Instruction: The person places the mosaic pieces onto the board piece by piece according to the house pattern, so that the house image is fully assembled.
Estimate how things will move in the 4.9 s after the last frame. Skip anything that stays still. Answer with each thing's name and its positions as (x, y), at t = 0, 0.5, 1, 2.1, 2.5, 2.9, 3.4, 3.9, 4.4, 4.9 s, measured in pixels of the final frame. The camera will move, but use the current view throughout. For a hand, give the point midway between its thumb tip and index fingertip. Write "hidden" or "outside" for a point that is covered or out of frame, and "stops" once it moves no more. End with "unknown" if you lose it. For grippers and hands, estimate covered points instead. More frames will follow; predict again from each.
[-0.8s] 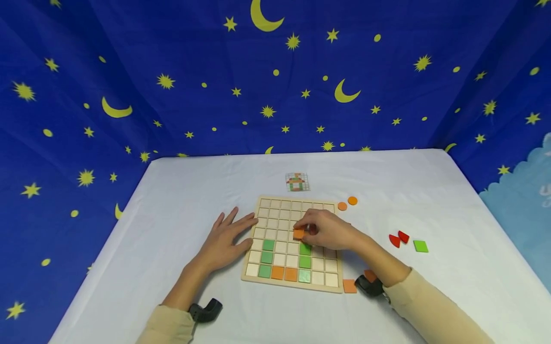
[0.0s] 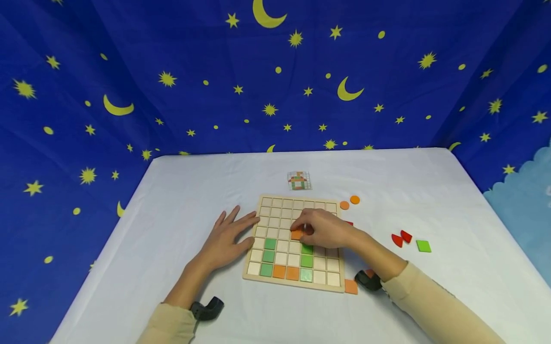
orange square tile: (371, 273) (371, 273) (371, 273) (371, 273) (372, 275) (370, 271) (362, 264) (342, 244) (320, 236) (301, 232)
right hand: (294, 236) (292, 237) (294, 236) (351, 263) (369, 276) (367, 274) (360, 267) (339, 247) (318, 237) (298, 233)

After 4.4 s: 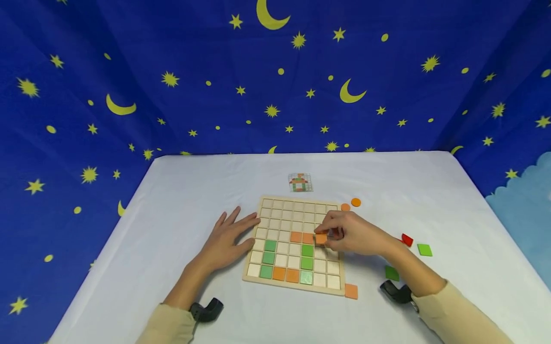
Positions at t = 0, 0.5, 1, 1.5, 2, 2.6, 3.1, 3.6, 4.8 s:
orange square tile: (321, 239) (302, 234) (290, 232) (285, 234) stops
right hand: (319, 240) (299, 235) (287, 234) (281, 236) (284, 234) (316, 224) (341, 226) (349, 229) (346, 234)

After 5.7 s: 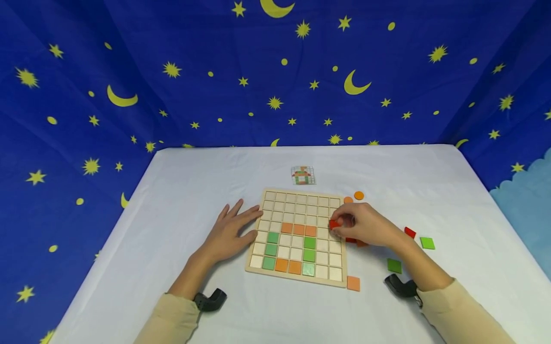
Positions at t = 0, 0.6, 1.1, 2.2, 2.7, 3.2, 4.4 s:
red quarter-circle tile: (334, 224) (322, 231) stops
orange square tile: (362, 244) (362, 244) (362, 244) (362, 244) (362, 240) (363, 240) (318, 220)
right hand: (331, 227) (321, 233) (321, 233) (355, 231) (360, 241) (360, 242) (315, 221)

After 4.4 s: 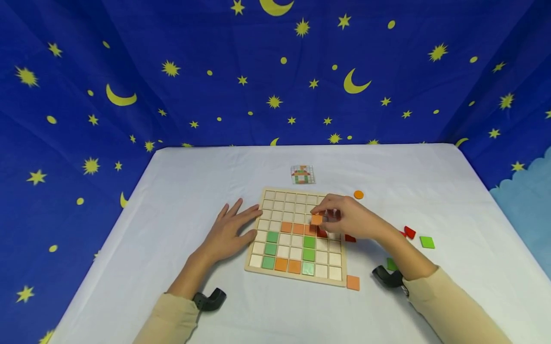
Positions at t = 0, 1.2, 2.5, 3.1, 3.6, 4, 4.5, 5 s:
orange square tile: (317, 220) (295, 218) (284, 220) (277, 226) stops
right hand: (315, 220) (293, 218) (281, 220) (273, 227) (271, 227) (271, 226) (274, 220) (301, 214)

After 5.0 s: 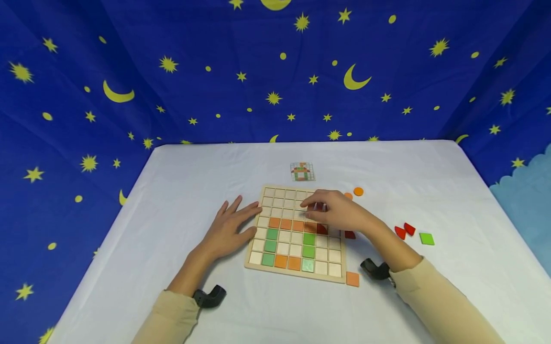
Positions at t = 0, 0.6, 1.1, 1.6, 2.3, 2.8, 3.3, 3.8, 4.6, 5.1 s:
red quarter-circle tile: (350, 234) (350, 234) (349, 232) (351, 224) (351, 221) (350, 221) (343, 220) (337, 220) (330, 223) (324, 223)
right hand: (301, 211) (331, 224) (347, 232) (351, 222) (350, 223) (347, 223) (341, 222) (335, 223) (328, 224) (323, 224)

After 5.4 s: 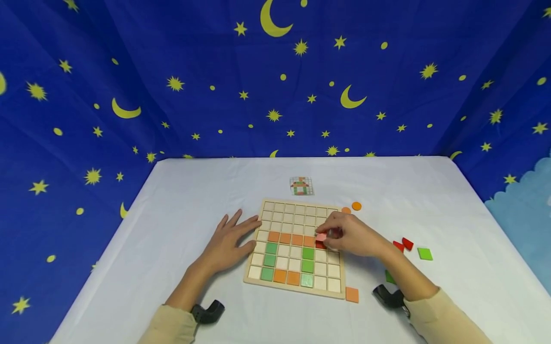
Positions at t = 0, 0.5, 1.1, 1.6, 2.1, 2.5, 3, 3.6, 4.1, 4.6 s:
red quarter-circle tile: (320, 237) (316, 238) (308, 236) (305, 236) (301, 235) (294, 234) (287, 236) (283, 233) (278, 232) (273, 232)
right hand: (319, 238) (314, 238) (306, 237) (302, 237) (297, 238) (291, 235) (284, 238) (279, 234) (274, 234) (269, 233)

